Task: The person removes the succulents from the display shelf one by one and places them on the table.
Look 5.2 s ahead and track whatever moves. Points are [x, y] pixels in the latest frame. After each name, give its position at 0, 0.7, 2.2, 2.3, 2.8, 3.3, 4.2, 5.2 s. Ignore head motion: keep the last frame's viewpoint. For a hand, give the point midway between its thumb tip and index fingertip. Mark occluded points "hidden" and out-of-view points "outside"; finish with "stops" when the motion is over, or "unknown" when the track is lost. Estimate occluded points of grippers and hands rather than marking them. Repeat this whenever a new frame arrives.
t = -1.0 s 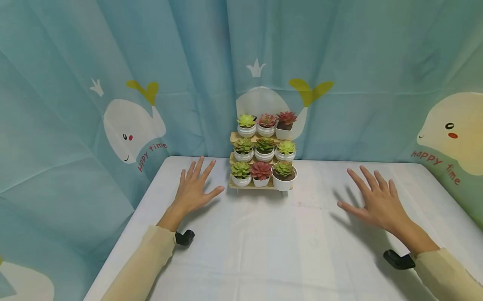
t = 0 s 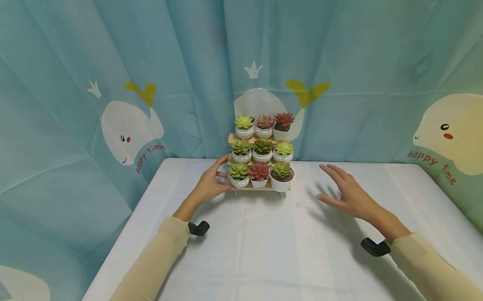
green succulent in wide white tapered pot: [281, 177] [281, 177] [282, 177] [281, 177] [284, 178] [291, 176] [307, 172] [320, 172]
right hand: [319, 182] [292, 175] [285, 175] [284, 175] [287, 175] [294, 174] [311, 171] [325, 171]

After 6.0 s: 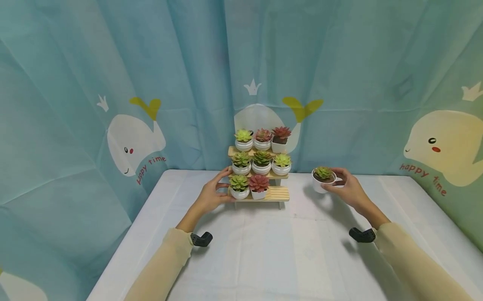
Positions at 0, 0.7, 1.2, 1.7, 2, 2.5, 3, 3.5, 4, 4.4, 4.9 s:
right hand: [327, 177] [325, 180] [325, 179] [325, 179] [325, 179] [328, 181] [333, 181] [324, 181] [309, 181] [291, 185] [272, 187]

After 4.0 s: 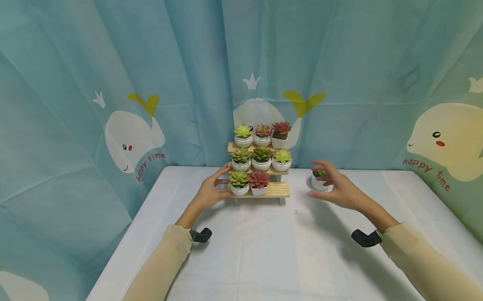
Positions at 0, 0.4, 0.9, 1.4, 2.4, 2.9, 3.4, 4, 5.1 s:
red succulent in small white pot: [259, 182] [259, 182] [259, 182] [259, 182] [260, 183] [264, 181] [273, 178] [294, 174] [349, 170]
right hand: [310, 177] [291, 182] [272, 183] [263, 184] [262, 186] [266, 183] [277, 180] [298, 177] [351, 171]

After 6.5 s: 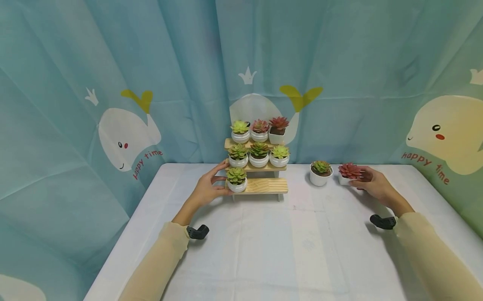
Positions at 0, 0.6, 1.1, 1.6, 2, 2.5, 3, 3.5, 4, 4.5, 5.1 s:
right hand: [352, 176] [351, 175] [353, 176] [356, 175] [358, 169] [357, 167] [342, 167] [323, 170] [295, 178] [278, 180] [267, 181]

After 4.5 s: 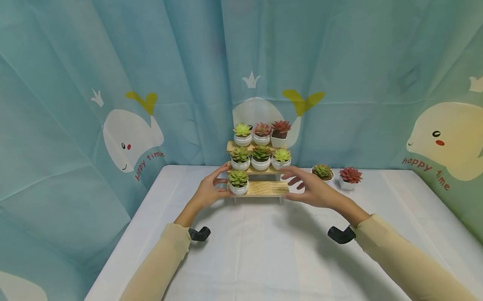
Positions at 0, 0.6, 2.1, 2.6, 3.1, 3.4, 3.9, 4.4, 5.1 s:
green succulent in ribbed white round pot: [239, 181] [239, 181] [239, 181] [239, 182] [239, 182] [239, 182] [241, 183] [247, 183] [264, 180]
right hand: [280, 183] [268, 183] [243, 184] [241, 184] [241, 185] [242, 185] [245, 186] [250, 185] [268, 181]

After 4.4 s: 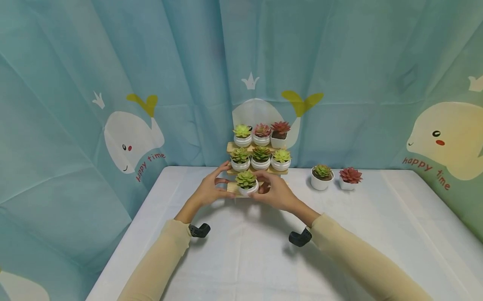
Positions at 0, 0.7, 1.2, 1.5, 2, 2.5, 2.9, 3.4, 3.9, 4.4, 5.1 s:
green succulent in ribbed white round pot: [247, 183] [264, 180] [292, 178] [313, 175] [347, 175] [368, 175] [375, 175] [377, 177] [372, 179] stops
right hand: [250, 185] [268, 181] [295, 181] [317, 179] [352, 177] [373, 178] [377, 179] stops

